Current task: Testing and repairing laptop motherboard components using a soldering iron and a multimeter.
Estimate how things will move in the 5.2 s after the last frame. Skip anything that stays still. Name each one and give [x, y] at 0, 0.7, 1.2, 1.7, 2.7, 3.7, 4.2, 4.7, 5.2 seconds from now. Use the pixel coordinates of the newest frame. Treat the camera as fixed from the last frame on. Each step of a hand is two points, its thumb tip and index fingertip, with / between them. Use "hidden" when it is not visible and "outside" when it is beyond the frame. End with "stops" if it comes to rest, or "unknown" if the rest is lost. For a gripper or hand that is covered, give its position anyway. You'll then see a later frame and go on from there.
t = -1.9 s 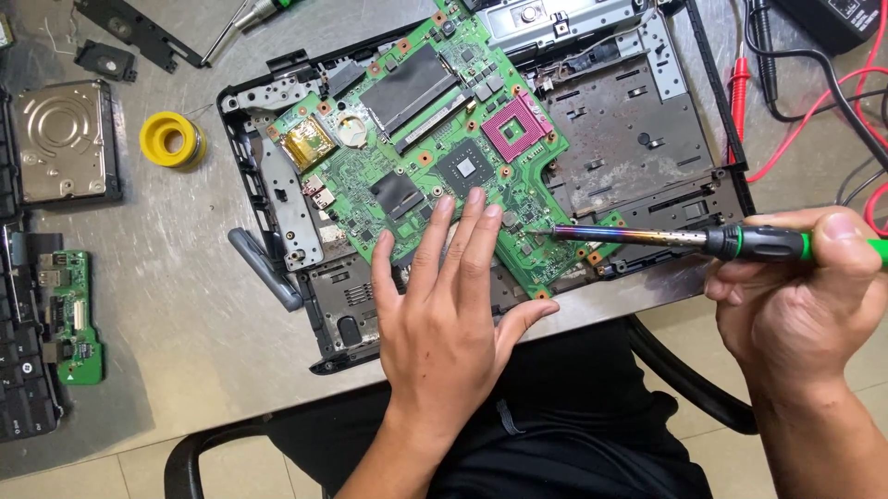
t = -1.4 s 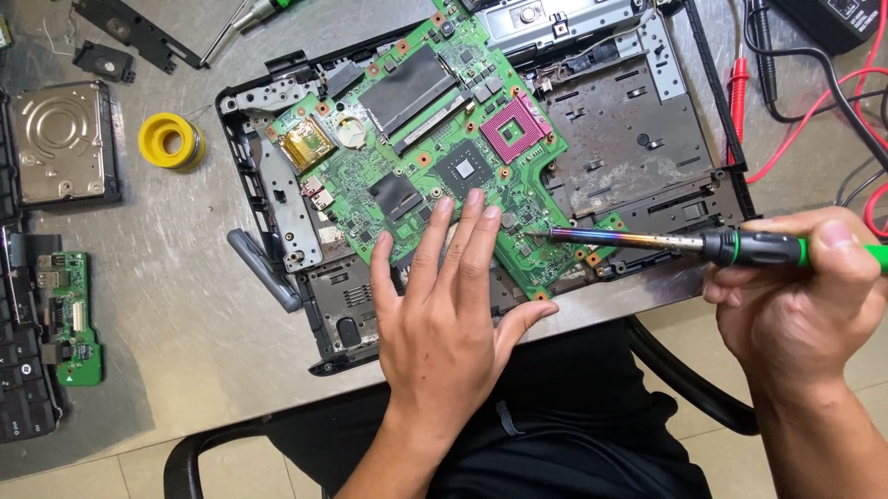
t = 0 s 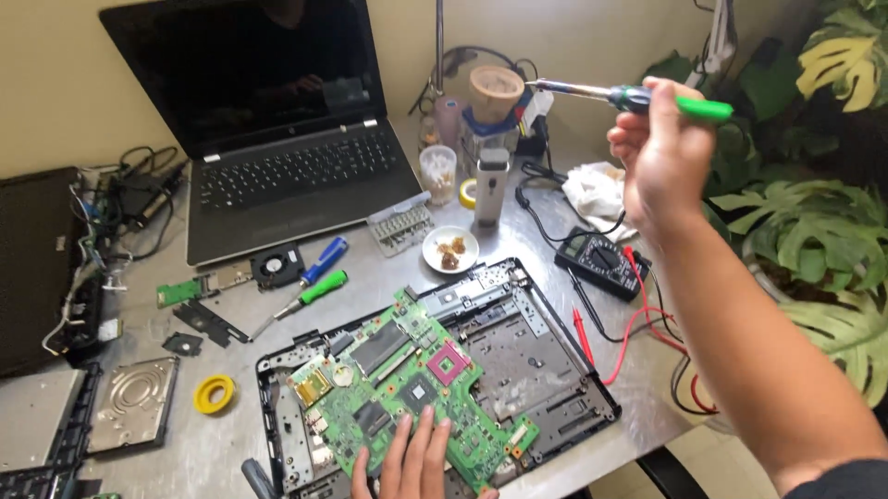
green-handled soldering iron: [627, 98] [532, 60] [527, 59] [533, 65] hidden hidden hidden hidden hidden
left hand: [501, 483]/[449, 419] [463, 446]/[451, 418] [466, 448]/[451, 415] [460, 443]/[453, 419] [482, 485]/[442, 422] [496, 487]/[444, 422] [495, 487]/[466, 439] [499, 488]/[467, 436] [499, 488]/[463, 422]
right hand: [664, 86]/[649, 86] [536, 27]/[540, 50] [523, 41]/[531, 58] [571, 102]/[581, 78] [462, 484]/[476, 489] [488, 465]/[481, 450] [548, 405]/[552, 377] [561, 406]/[562, 386] [578, 395]/[578, 376]

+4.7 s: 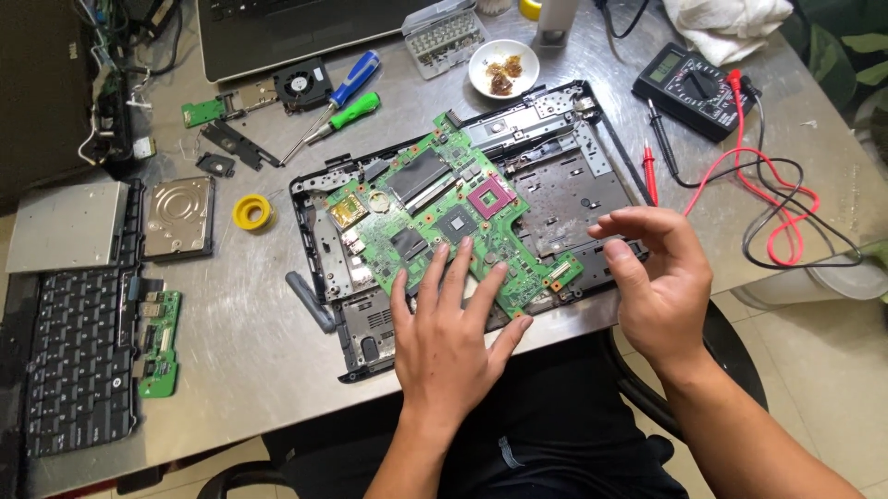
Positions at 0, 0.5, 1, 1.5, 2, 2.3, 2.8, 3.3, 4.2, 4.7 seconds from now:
black digital multimeter: [694, 91] [694, 91] [694, 91] [694, 91] [694, 91] [689, 97] [670, 163] stops
red multimeter probe: [649, 175] [649, 175] [647, 168] [669, 163] [816, 75] [756, 88] hidden hidden [714, 292] [723, 347]
black multimeter probe: [662, 141] [662, 141] [645, 142] [640, 151] [782, 57] [714, 93] hidden hidden [477, 353] [583, 359]
left hand: [530, 315]/[502, 266] [530, 315]/[500, 250] [529, 315]/[497, 254] [530, 316]/[499, 262] [531, 319]/[494, 251] [531, 321]/[499, 268] [532, 314]/[506, 270] [583, 333]/[568, 301] [478, 347]/[503, 347] [553, 374]/[559, 379]
right hand: [612, 240]/[617, 219] [636, 229]/[640, 209] [638, 185]/[652, 163] [662, 180]/[667, 148] [745, 70]/[767, 59] [701, 109]/[733, 96] [702, 168]/[715, 167] [618, 297]/[588, 258] [777, 247]/[694, 197] [748, 311]/[704, 318]

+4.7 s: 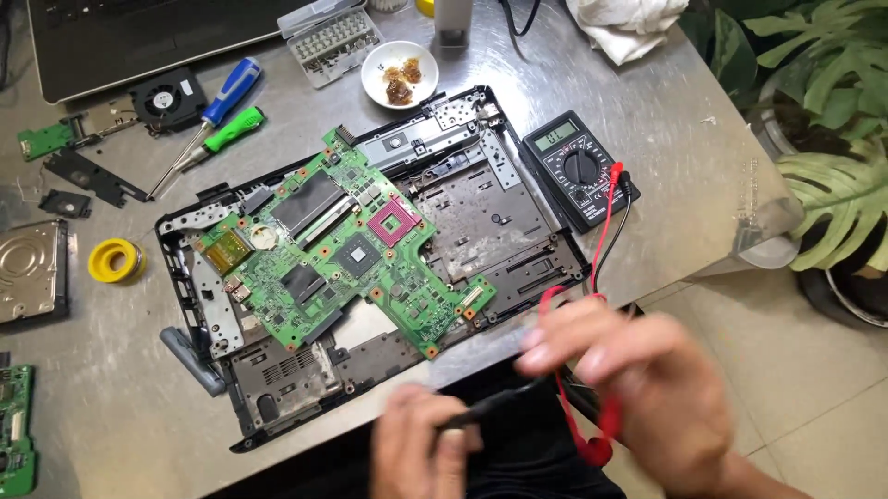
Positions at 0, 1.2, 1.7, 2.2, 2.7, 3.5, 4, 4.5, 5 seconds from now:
black digital multimeter: [579, 171] [565, 160] [485, 184] stops
red multimeter probe: [610, 413] [482, 463] [450, 467] [409, 445] [413, 365] [356, 323] [365, 343] [363, 332] [362, 324]
black multimeter probe: [488, 409] [499, 477] [473, 477] [446, 426] [483, 357] [482, 281] [474, 292] [463, 294] [464, 298]
left hand: [453, 435]/[470, 427] [487, 478]/[479, 464] [459, 462]/[446, 464] [402, 455]/[417, 418] [396, 372]/[396, 369] [369, 334]/[361, 317] [375, 360]/[379, 354] [369, 330]/[389, 321] [370, 322]/[388, 316]
right hand: [633, 370]/[591, 379] [544, 219]/[594, 172] [463, 231]/[505, 210] [457, 477]/[444, 400] [463, 374]/[457, 358] [458, 286]/[470, 270] [448, 300]/[460, 283] [433, 307]/[435, 286] [433, 303]/[439, 288]

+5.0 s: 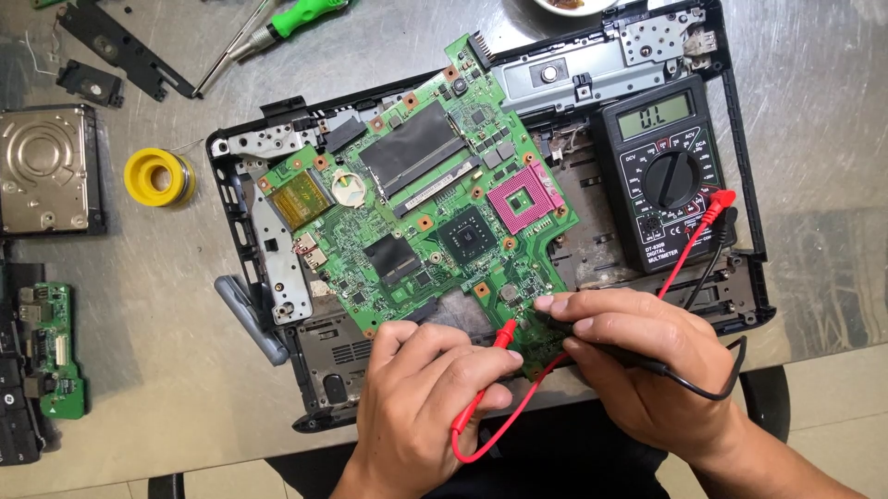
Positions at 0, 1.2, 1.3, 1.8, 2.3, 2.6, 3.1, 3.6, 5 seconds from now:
left hand: [504, 386]/[513, 356] [497, 361]/[519, 362] [500, 362]/[517, 362] [503, 363]/[519, 366] [507, 370]/[519, 364] [514, 370]/[520, 368] stops

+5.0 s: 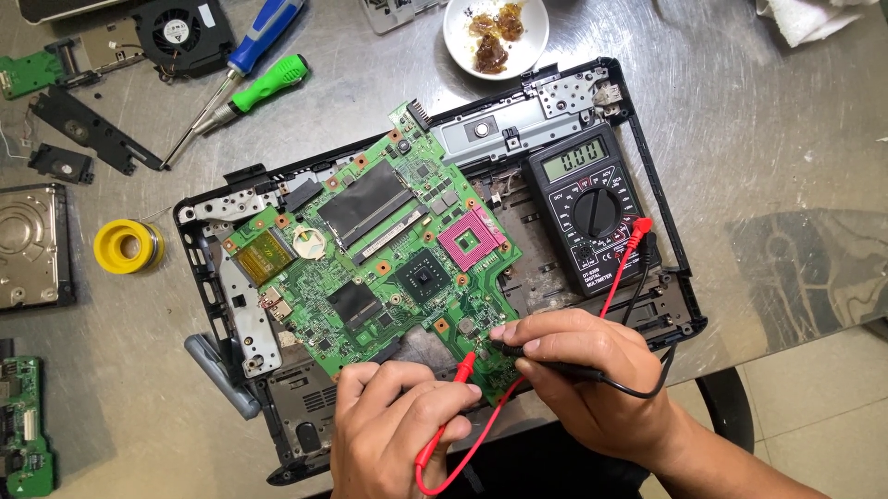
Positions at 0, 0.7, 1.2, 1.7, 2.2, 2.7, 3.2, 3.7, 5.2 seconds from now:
red multimeter probe: [447, 405] [447, 403] [446, 403] [447, 404] [448, 406] [448, 406] [448, 405] [447, 405] [423, 460]
black multimeter probe: [558, 367] [559, 367] [560, 368] [560, 367] [559, 368] [560, 367] [560, 367] [559, 367] outside
left hand: [469, 395]/[472, 396] [459, 393]/[471, 388] [457, 395]/[473, 391] [458, 401]/[473, 391] [460, 395]/[473, 395] [459, 403]/[475, 391] [457, 396]/[472, 395] [460, 398]/[473, 393] [422, 469]/[443, 465]
right hand: [524, 363]/[534, 356] [520, 363]/[534, 352] [523, 362]/[535, 353] [523, 362]/[535, 353] [521, 364]/[535, 353] [523, 362]/[535, 353] [523, 362]/[534, 352] [522, 363]/[536, 352] outside/[528, 470]

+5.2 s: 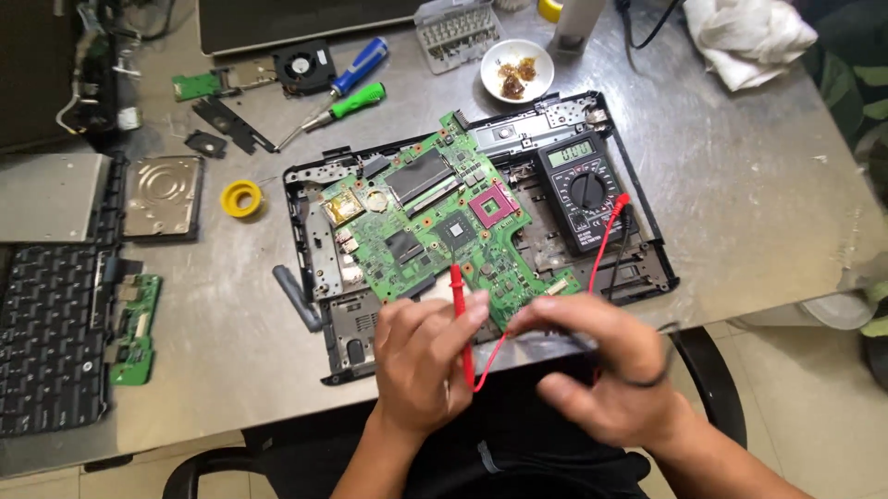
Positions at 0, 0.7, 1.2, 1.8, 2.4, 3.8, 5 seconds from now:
green laptop motherboard: [440, 219] [440, 219] [440, 219] [440, 219] [440, 219] [454, 213] [436, 243]
black digital multimeter: [587, 191] [587, 191] [592, 188] [719, 151] [699, 156] stops
red multimeter probe: [461, 319] [719, 143] [643, 132] [751, 89] [681, 93] [657, 143] [657, 143]
left hand: [459, 330]/[477, 309] [408, 379]/[395, 343] [425, 365]/[400, 327] [427, 362]/[409, 334] [423, 365]/[399, 333] [404, 292]/[384, 255] [362, 477]/[322, 432]
right hand: [542, 383]/[535, 307] [652, 202]/[652, 163] [567, 220]/[613, 148] [705, 189]/[725, 116] [707, 59]/[717, 50] [509, 263]/[512, 213] [559, 312]/[491, 255]

